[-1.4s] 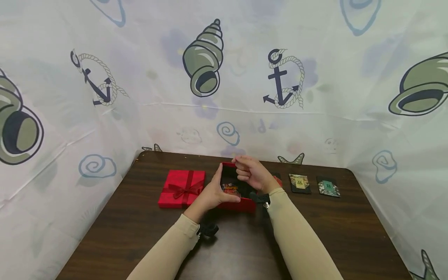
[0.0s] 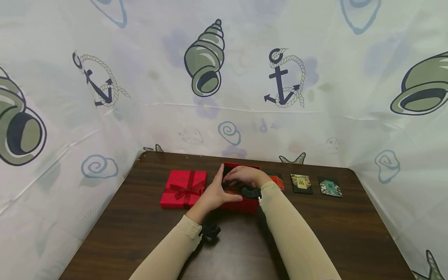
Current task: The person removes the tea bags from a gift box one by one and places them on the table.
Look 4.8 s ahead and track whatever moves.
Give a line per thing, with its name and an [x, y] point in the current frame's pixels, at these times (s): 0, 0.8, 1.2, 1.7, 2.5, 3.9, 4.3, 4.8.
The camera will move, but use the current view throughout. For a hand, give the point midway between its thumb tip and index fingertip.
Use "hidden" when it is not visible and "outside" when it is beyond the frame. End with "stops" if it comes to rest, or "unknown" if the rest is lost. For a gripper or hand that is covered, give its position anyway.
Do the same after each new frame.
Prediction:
pinkish-red tea bag packet: hidden hidden [232, 187] [232, 181] [232, 177] [263, 181] [280, 190] [304, 204]
right hand: [219, 180] [222, 190] [221, 180] [218, 177] [224, 172] [262, 182] [279, 190] [302, 202]

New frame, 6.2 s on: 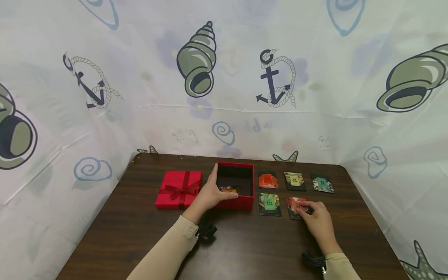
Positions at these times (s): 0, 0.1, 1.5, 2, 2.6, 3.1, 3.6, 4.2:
right hand: [292, 206] [292, 206] [292, 206] [301, 203] [301, 204] [288, 197] [265, 181] [234, 170]

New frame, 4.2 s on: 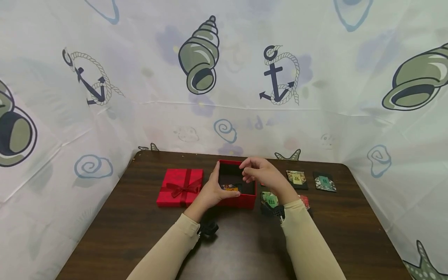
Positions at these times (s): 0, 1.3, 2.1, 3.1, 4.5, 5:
yellow-orange tea bag packet: [231, 187] [231, 187] [231, 187] [229, 188] [228, 183] [229, 178]
right hand: [236, 169] [222, 175] [222, 184] [223, 188] [218, 174] [222, 169]

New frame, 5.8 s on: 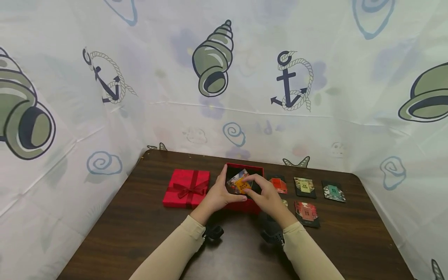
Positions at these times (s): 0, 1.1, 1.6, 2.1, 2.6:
yellow-orange tea bag packet: [242, 184] [295, 201] [330, 214] [339, 220] [337, 219]
right hand: [237, 185] [289, 202] [324, 213] [334, 220] [330, 219]

